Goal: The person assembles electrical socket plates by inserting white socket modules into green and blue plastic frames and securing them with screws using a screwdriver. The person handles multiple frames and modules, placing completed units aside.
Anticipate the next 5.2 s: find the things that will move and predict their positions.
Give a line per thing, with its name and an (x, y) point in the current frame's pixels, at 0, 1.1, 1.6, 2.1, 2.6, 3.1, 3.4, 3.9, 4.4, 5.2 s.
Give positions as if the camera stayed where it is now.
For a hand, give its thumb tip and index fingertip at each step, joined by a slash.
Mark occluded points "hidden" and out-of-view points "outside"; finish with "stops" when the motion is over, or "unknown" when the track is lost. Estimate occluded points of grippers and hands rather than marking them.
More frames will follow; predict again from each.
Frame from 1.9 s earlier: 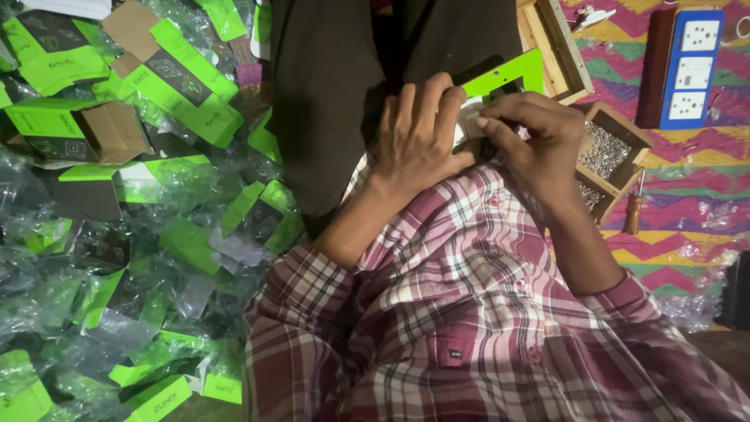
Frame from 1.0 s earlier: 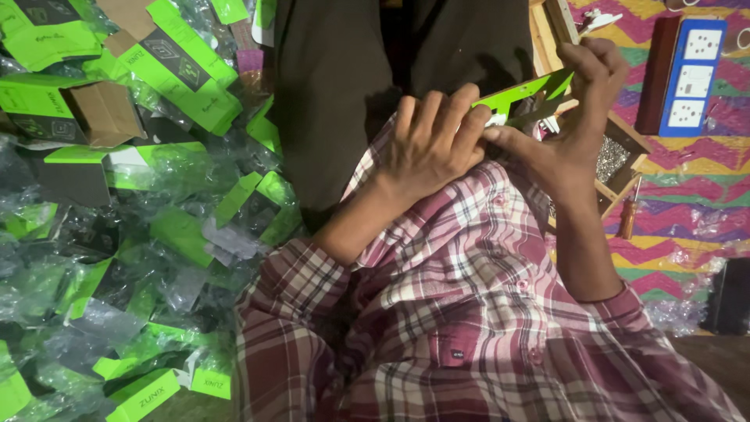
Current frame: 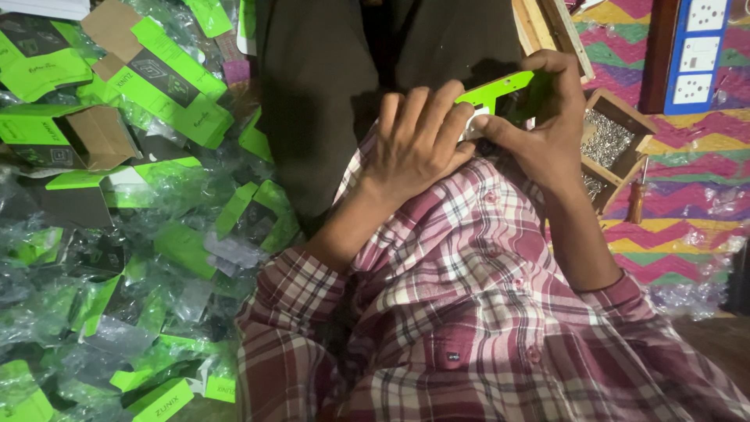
green switchboard plate: (469, 108) (465, 105) (466, 102) (376, 64) (387, 56) (398, 57) (435, 82) stops
left hand: (464, 133)/(458, 106) (462, 128)/(464, 96) (460, 139)/(452, 73) (377, 57)/(385, 34) (359, 41)/(399, 31) (357, 51)/(417, 43) (398, 74)/(447, 78) (406, 74)/(453, 80) (404, 69)/(453, 78) (402, 67)/(449, 72)
right hand: (479, 119)/(526, 74) (481, 99)/(520, 68) (587, 152)/(586, 146) (570, 181)/(563, 168) (589, 150)/(594, 145) (589, 123)/(592, 120) (467, 90)/(465, 82) (466, 87)/(466, 83) (460, 83)/(465, 78) (454, 88)/(457, 72)

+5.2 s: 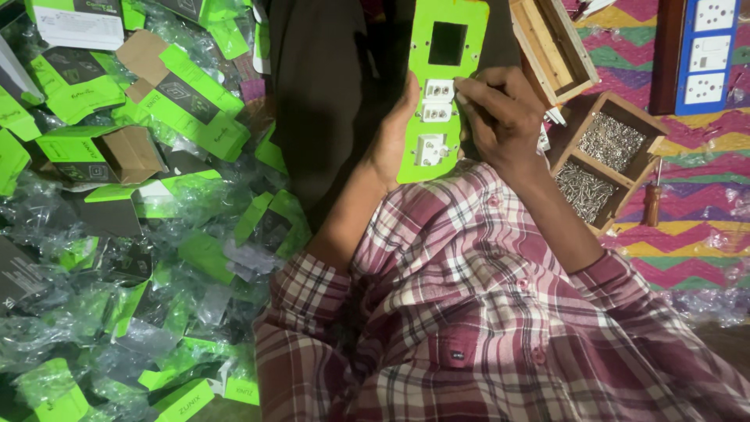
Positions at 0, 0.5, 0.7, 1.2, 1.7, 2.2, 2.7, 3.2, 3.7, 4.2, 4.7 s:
green switchboard plate: (441, 88) (433, 84) (433, 85) (428, 88) (376, 64) (455, 115) (456, 116) (463, 114) (448, 112) (440, 112) (473, 68)
left hand: (408, 79)/(455, 82) (397, 74)/(456, 84) (395, 74)/(453, 83) (387, 77)/(453, 91) (395, 101)/(377, 39) (455, 146)/(448, 94) (456, 145)/(448, 98) (460, 151)/(459, 98) (449, 159)/(469, 132) (430, 160)/(450, 126) (454, 120)/(448, 83)
right hand: (460, 97)/(462, 82) (467, 100)/(483, 109) (509, 111)/(473, 92) (522, 112)/(466, 87) (549, 169)/(546, 168) (590, 188)/(584, 177) (506, 154)/(504, 148) (476, 137)/(492, 130) (518, 133)/(530, 137) (587, 157)/(588, 145) (616, 132)/(617, 134)

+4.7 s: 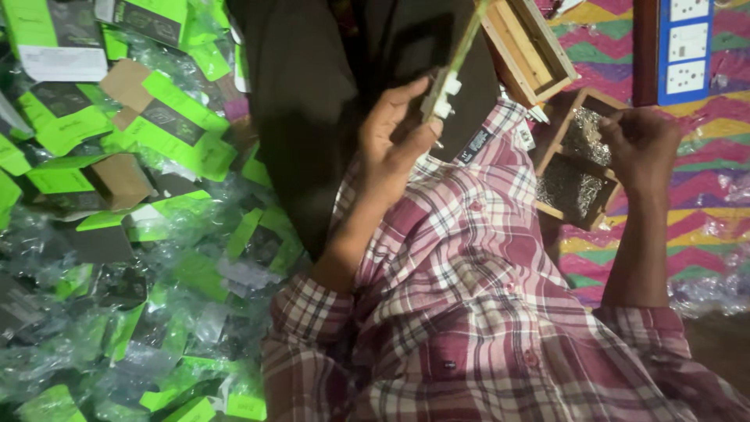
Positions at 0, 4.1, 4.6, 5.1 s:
green switchboard plate: (451, 73) (423, 96) (421, 93) (434, 96)
left hand: (436, 125)/(428, 89) (397, 85)/(404, 70) (397, 82)/(409, 70) (414, 117)/(419, 85)

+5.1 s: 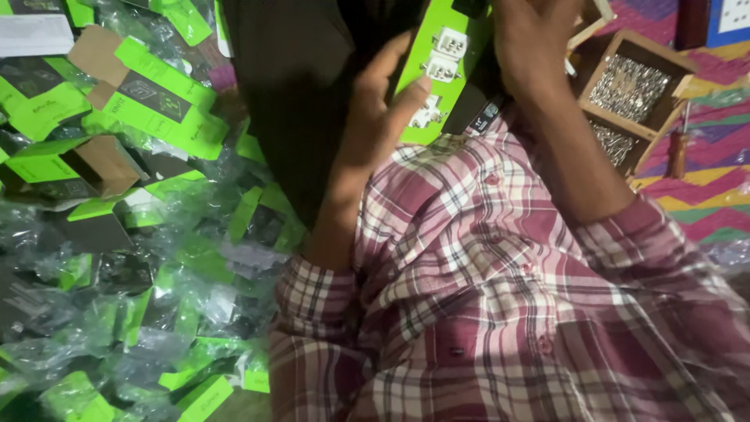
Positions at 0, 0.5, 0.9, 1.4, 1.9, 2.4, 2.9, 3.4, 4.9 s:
green switchboard plate: (443, 49) (467, 34) (472, 38) (469, 36) (476, 39) (479, 41) (486, 43) (489, 43) (471, 46)
left hand: (421, 76)/(426, 38) (458, 84)/(460, 33) (466, 86)/(462, 36) (458, 87)/(454, 34) (464, 88)/(459, 42) (466, 93)/(465, 43) (470, 96)/(476, 45) (467, 96)/(475, 48) (454, 102)/(458, 58)
right hand: outside (477, 35)/(482, 38) (480, 37)/(485, 34) (466, 45)/(478, 32) (484, 47)/(489, 37) (495, 44)/(497, 42) (515, 41)/(513, 22) (508, 37)/(511, 14) (477, 61)/(487, 40)

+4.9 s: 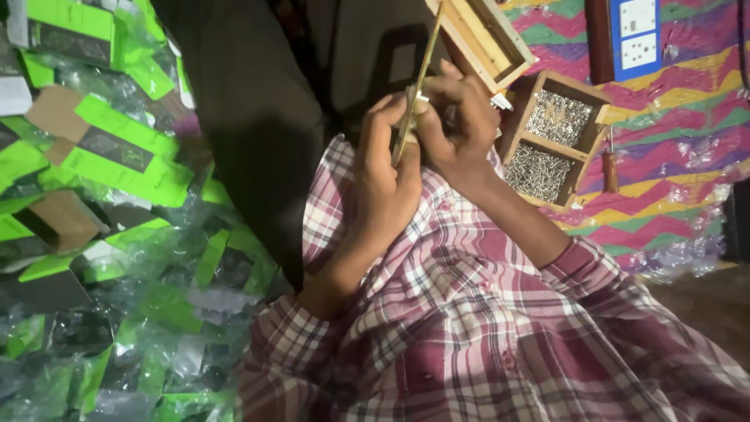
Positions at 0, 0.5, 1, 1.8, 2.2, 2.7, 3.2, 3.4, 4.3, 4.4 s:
green switchboard plate: (417, 89) (417, 94) (454, 111) (457, 114) (397, 111) (402, 106) (401, 110) (394, 109) stops
white socket module: hidden hidden outside (485, 94) (433, 95) (445, 88) (446, 89) (438, 89) stops
left hand: (408, 138)/(407, 100) (423, 163)/(397, 94) (456, 177)/(417, 98) (437, 145)/(450, 72) (399, 163)/(392, 92) (444, 133)/(418, 58) (448, 130)/(431, 64) (445, 127)/(416, 67) (430, 118)/(402, 83) (429, 118)/(399, 83)
right hand: (425, 101)/(431, 84) (460, 57)/(458, 68) outside (502, 90)/(510, 83) (501, 97)/(503, 85) (544, 141)/(544, 129) (558, 118)/(553, 110) (572, 118)/(570, 108) (554, 154)/(546, 145) (551, 149)/(548, 140)

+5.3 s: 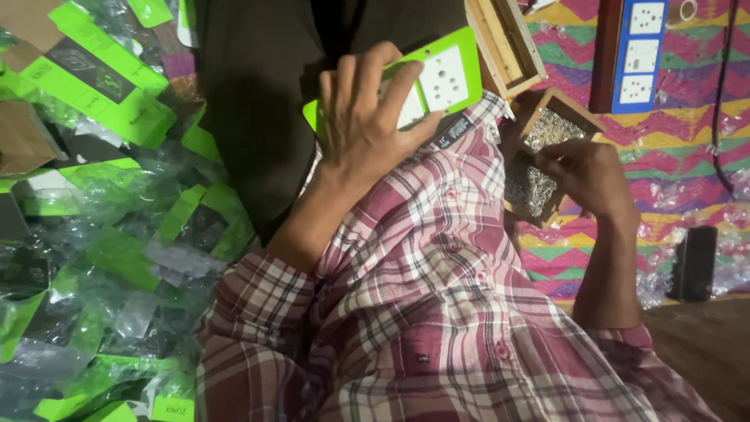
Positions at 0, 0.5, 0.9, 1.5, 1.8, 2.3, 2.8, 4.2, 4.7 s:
green switchboard plate: (398, 91) (404, 91) (406, 92) (412, 92) (412, 92) (411, 98) (402, 97) (423, 104) (420, 104)
white socket module: (443, 80) (452, 78) (453, 79) (458, 80) (460, 80) (457, 92) (448, 85) (435, 58) (432, 59)
left hand: (433, 109)/(414, 69) (441, 111)/(422, 68) (442, 108)/(424, 66) (444, 108)/(432, 65) (442, 115)/(433, 69) (445, 135)/(453, 71) (428, 140)/(438, 66) (402, 82)/(447, 89) (397, 80)/(444, 90)
right hand: (543, 162)/(544, 153) (509, 158)/(516, 171) (554, 109)/(564, 108) (465, 73)/(470, 64) (458, 73)/(467, 64) (470, 64)/(478, 43) (535, 140)/(537, 132) (471, 60)/(471, 56) (467, 60)/(466, 58)

